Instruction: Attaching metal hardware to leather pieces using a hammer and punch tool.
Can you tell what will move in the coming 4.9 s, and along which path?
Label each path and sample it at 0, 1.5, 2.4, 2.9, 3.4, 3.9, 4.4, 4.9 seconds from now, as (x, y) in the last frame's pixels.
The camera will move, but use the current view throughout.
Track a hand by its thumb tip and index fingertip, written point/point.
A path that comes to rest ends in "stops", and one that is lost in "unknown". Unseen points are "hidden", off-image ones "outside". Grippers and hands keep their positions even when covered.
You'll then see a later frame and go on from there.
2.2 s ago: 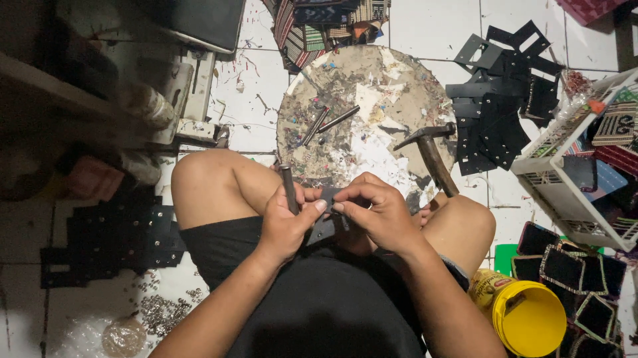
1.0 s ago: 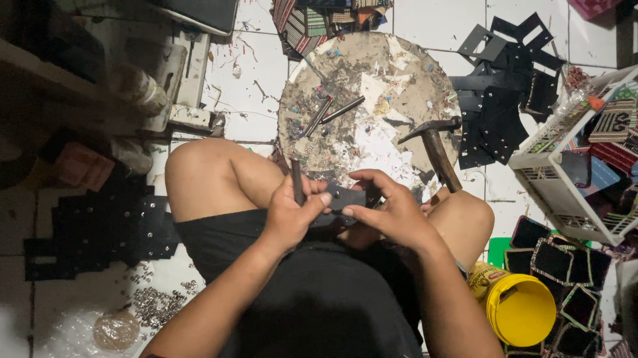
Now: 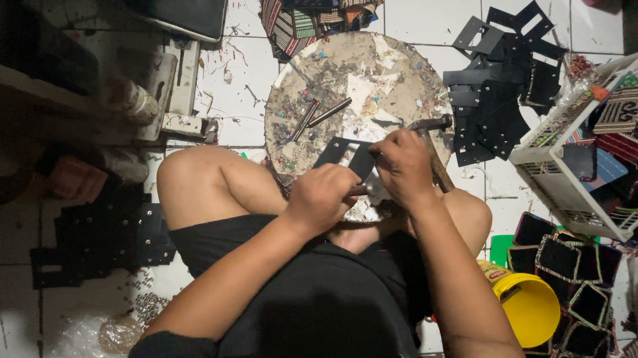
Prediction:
steel punch tool: (351, 192) (306, 174) (279, 189) (294, 209) (322, 222) (290, 155) (286, 152) (346, 197)
small silver snap fastener: hidden (352, 178) (321, 196) (324, 201) hidden hidden hidden (392, 183)
left hand: (358, 194)/(350, 187) (337, 183)/(318, 188) (320, 198)/(297, 201) (317, 205)/(308, 214) (337, 225)/(315, 224) (295, 168)/(289, 168) (296, 162)/(290, 164) (345, 207)/(343, 196)
right hand: (377, 158)/(372, 151) (349, 188)/(356, 166) (326, 208)/(319, 195) (332, 203)/(327, 192) (332, 197)/(329, 186) (359, 187)/(358, 178) (395, 181)/(395, 178) (395, 187)/(401, 177)

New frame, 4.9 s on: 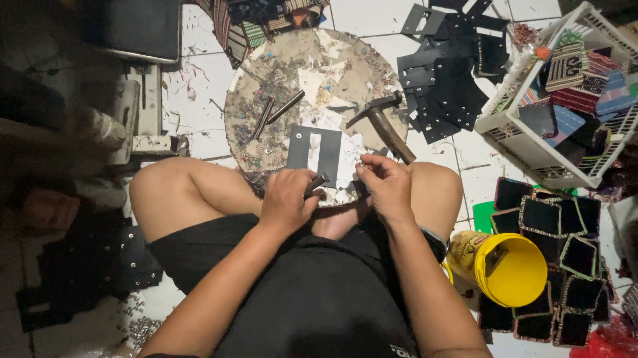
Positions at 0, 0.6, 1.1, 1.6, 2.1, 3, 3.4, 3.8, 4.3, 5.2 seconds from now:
steel punch tool: (315, 184) (302, 172) (302, 173) (302, 175) (303, 174) (310, 160) (321, 161) (324, 161) stops
small silver snap fastener: (359, 165) (346, 165) (333, 173) stops
left hand: (317, 195)/(311, 184) (309, 182)/(295, 174) (309, 180)/(295, 173) (309, 178)/(294, 175) (310, 178)/(295, 174) (319, 166)/(324, 155) (326, 168)/(330, 155) (329, 168)/(332, 157) (331, 170)/(334, 161) (331, 170)/(331, 166)
right hand: (362, 167)/(367, 157) (347, 168)/(350, 157) (333, 174)/(332, 168) (333, 175)/(334, 163) (333, 173)/(333, 163) (333, 172)/(337, 166) (334, 176)/(339, 165) (335, 178)/(338, 167) (335, 178)/(339, 166) (382, 141)/(396, 132)

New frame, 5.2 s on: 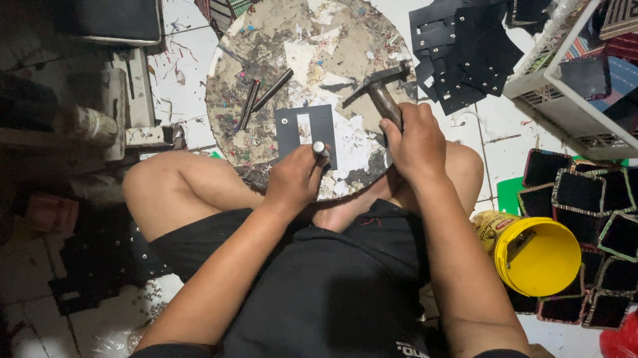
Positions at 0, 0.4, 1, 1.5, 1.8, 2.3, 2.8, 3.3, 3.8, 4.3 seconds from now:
steel punch tool: (321, 152) (326, 154) (327, 156) (333, 156) (327, 155) (331, 154) (325, 152) (301, 139) (294, 147) (105, 253)
wooden-handled hammer: (387, 105) (428, 115) (367, 171) (395, 159) (367, 166) (380, 149) (386, 118) stops
left hand: (325, 159)/(324, 155) (323, 163)/(325, 156) (321, 170)/(325, 158) (320, 167)/(322, 159) (320, 167)/(321, 161) (322, 166)/(324, 157) (322, 163)/(322, 157) (308, 152)/(309, 149) (300, 154)/(304, 143) (125, 249)/(127, 252)
right hand: (384, 122)/(400, 109) (408, 138)/(415, 139) (359, 191)/(382, 192) (371, 199)/(386, 191) (360, 188)/(385, 190) (370, 170)/(392, 174) (346, 161)/(348, 155) (333, 172)/(335, 166) (330, 163)/(330, 156) (334, 160)/(339, 149)

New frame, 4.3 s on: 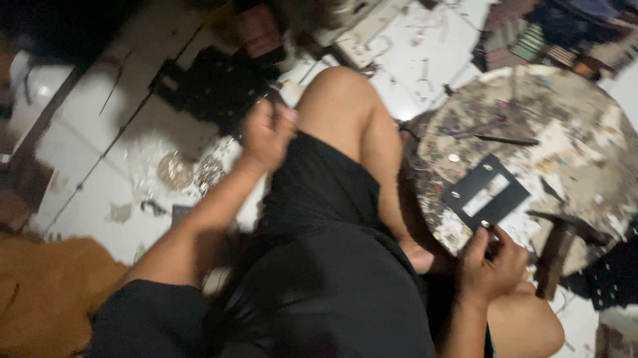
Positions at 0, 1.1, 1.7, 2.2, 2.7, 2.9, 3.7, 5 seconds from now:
steel punch tool: (274, 102) (196, 142) (216, 133) (230, 127) (428, 177) (445, 193) (473, 226) (475, 227)
small silver snap fastener: hidden hidden hidden hidden (449, 221) (459, 232) (526, 224) (512, 199)
left hand: (289, 116)/(283, 118) (207, 151)/(204, 155) (224, 138)/(215, 138) (260, 138)/(251, 134) (443, 213)/(434, 191) (454, 228)/(446, 207) (458, 225)/(471, 219) (483, 227)/(475, 217)
right hand: (485, 230)/(498, 228) (484, 228)/(496, 228) (483, 228)/(493, 227) (488, 233)/(502, 230) (454, 238)/(475, 224) (469, 245)/(486, 236) (531, 227)/(538, 226) (520, 197)/(528, 197)

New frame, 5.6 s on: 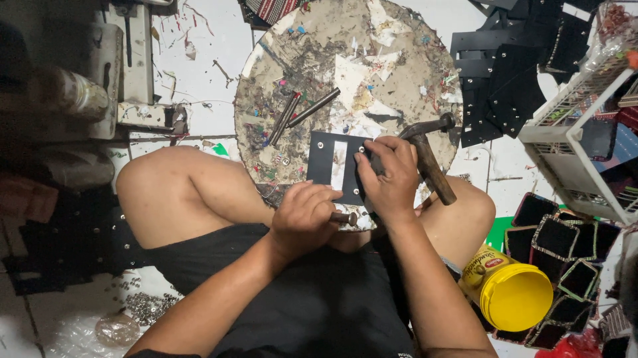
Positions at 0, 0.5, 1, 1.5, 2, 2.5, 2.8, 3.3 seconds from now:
steel punch tool: (340, 218) (334, 213) (303, 190) (306, 192) (315, 194) (320, 197) (322, 197) (322, 174)
small silver snap fastener: (361, 149) (361, 149) (361, 149) (361, 149) hidden hidden hidden (379, 180)
left hand: (347, 210)/(332, 209) (343, 218)/(331, 210) (311, 203)/(312, 202) (316, 201)/(316, 195) (323, 198)/(326, 190) (325, 203)/(326, 195) (326, 205)/(323, 199) (359, 195)/(336, 189)
right hand: (357, 153)/(366, 143) (359, 153)/(367, 146) (363, 156)/(370, 150) (364, 154)/(369, 148) (364, 151)/(370, 150) (362, 156)/(370, 150) (359, 157)/(363, 150) (386, 184)/(383, 170)

